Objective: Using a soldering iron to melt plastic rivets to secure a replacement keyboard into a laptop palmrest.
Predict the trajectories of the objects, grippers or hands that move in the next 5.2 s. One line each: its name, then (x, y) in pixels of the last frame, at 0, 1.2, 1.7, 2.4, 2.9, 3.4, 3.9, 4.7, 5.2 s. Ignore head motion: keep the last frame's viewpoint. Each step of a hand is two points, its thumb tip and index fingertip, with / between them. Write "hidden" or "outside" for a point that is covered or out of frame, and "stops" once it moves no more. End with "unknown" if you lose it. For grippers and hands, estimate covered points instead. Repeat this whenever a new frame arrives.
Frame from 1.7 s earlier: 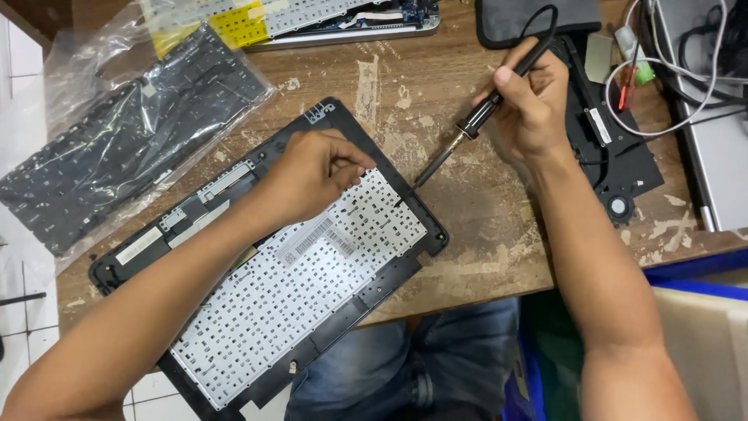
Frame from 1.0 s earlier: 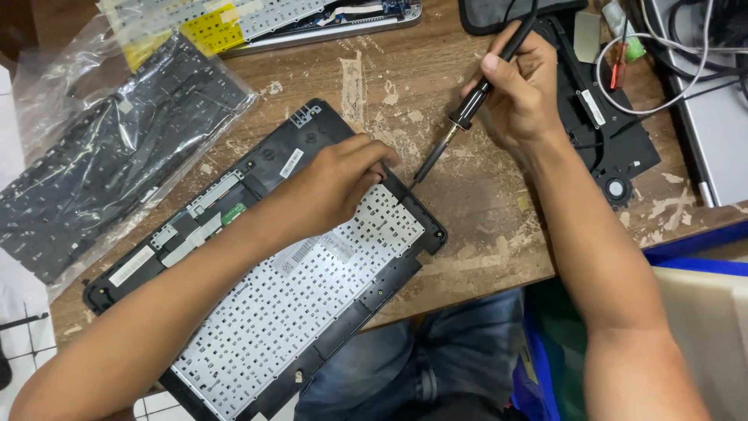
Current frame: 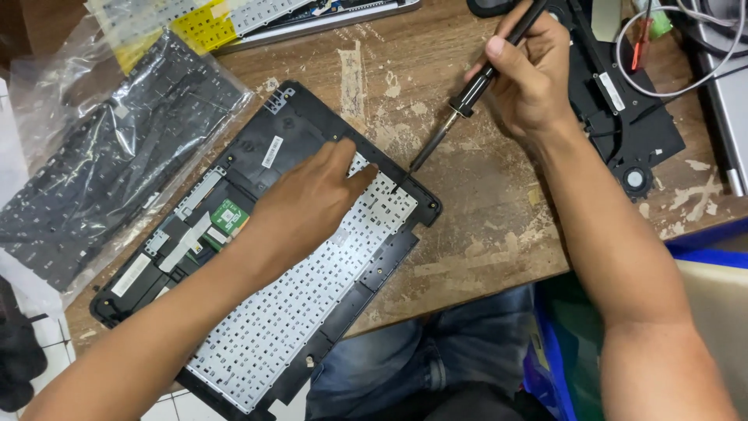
black soldering iron: (470, 96) (469, 90) (474, 95) (468, 99) (467, 100) (468, 99) (464, 105) (413, 128) (328, 165)
black laptop palmrest with silver-backed keyboard: (267, 253) (268, 248) (268, 248) (270, 262) (272, 261) (272, 261) (272, 261) (273, 267) (278, 269)
left hand: (344, 189)/(369, 165) (309, 187)/(369, 159) (307, 190)/(380, 166) (316, 183)/(372, 138) (355, 178)/(345, 184) (365, 186)/(347, 174) (353, 193)/(373, 174) (204, 342)/(206, 336) (232, 330)/(230, 329)
right hand: (484, 44)/(495, 47) (491, 31)/(499, 38) (495, 36)/(500, 31) (489, 38)/(496, 48) (485, 38)/(495, 51) (486, 42)/(496, 49) (480, 46)/(491, 54) (424, 74)/(439, 79) (316, 113)/(343, 116)

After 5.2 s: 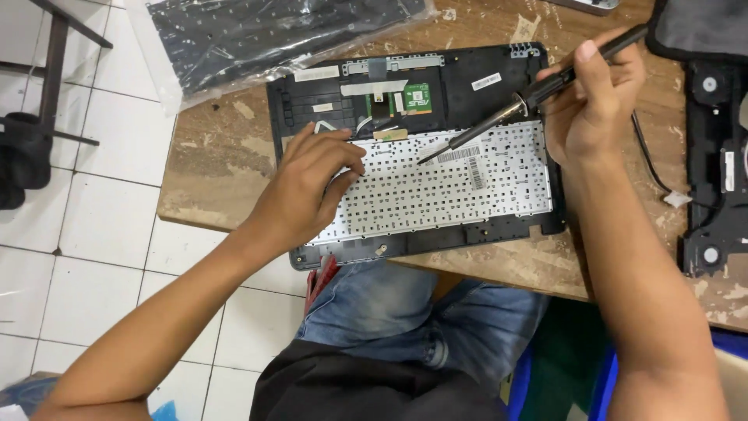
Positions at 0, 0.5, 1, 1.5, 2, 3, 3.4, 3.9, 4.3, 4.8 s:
black soldering iron: (533, 96) (510, 94) (544, 89) (553, 81) (551, 81) (522, 104) (504, 108) (527, 110) (551, 127) (582, 162)
black laptop palmrest with silver-backed keyboard: (414, 156) (420, 159) (416, 155) (416, 155) (416, 155) (416, 155) (416, 155) (413, 154) (435, 137) (472, 142)
left hand: (353, 176)/(358, 173) (359, 147)/(362, 146) (425, 126)/(433, 113) (410, 137)/(425, 133) (386, 132)/(374, 137) (327, 148)/(357, 140) (299, 171)/(346, 166) (388, 265)/(425, 262) (415, 239)/(441, 243) (428, 236)/(440, 238)
right hand: (579, 43)/(585, 63) (550, 41)/(556, 55) (590, 34)/(594, 50) (597, 29)/(603, 43) (599, 29)/(603, 44) (567, 55)/(575, 62) (545, 60)/(553, 69) (569, 52)/(574, 63) (597, 74)/(596, 83) (638, 124)/(637, 129)

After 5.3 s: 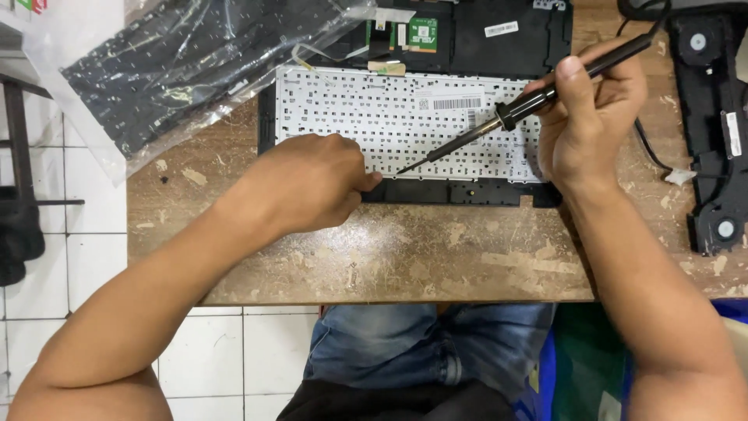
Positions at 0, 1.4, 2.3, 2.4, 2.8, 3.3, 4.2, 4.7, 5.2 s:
black soldering iron: (517, 110) (490, 126) (490, 126) (491, 125) (491, 125) (488, 124) stops
left hand: (372, 181)/(333, 203) (368, 173)/(372, 174) (366, 168)/(373, 155) (368, 169)/(371, 157) (364, 169)/(373, 158) (362, 170)/(374, 151) (362, 172)/(375, 144) stops
right hand: (565, 58)/(570, 70) (534, 85)/(543, 88) (535, 89)/(549, 90) (535, 89)/(549, 90) (534, 85)/(550, 88) (533, 84)/(545, 88) (529, 87)/(544, 89) (524, 85)/(542, 90) (519, 86)/(536, 94)

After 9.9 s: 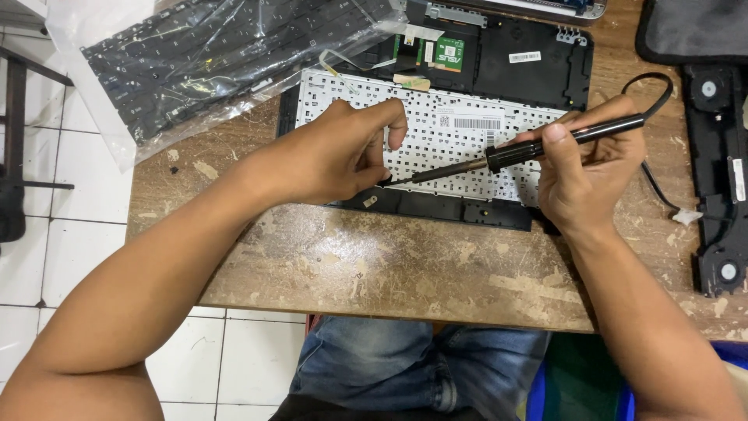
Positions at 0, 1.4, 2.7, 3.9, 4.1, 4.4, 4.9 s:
right hand: (549, 122)/(568, 129) (557, 124)/(573, 130) (550, 123)/(567, 125) (564, 141)/(579, 132) (560, 141)/(577, 135) stops

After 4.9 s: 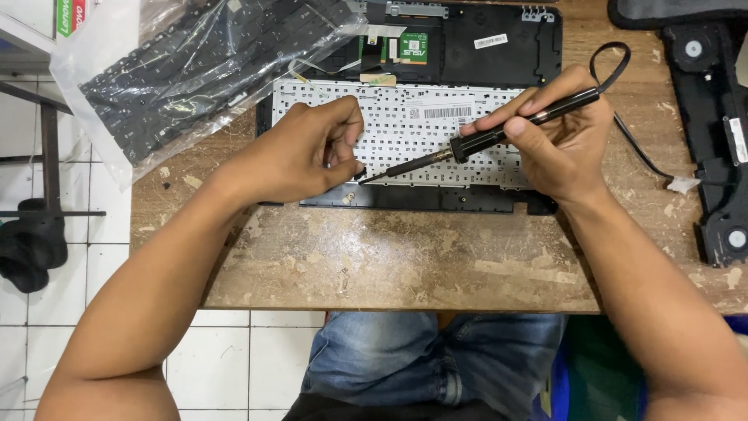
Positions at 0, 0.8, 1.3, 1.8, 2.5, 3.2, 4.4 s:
right hand: (510, 122)/(528, 109) (512, 125)/(531, 114) (514, 127)/(530, 115) (510, 128)/(527, 117) (507, 133)/(528, 125) (511, 133)/(531, 125) (512, 126)/(530, 118)

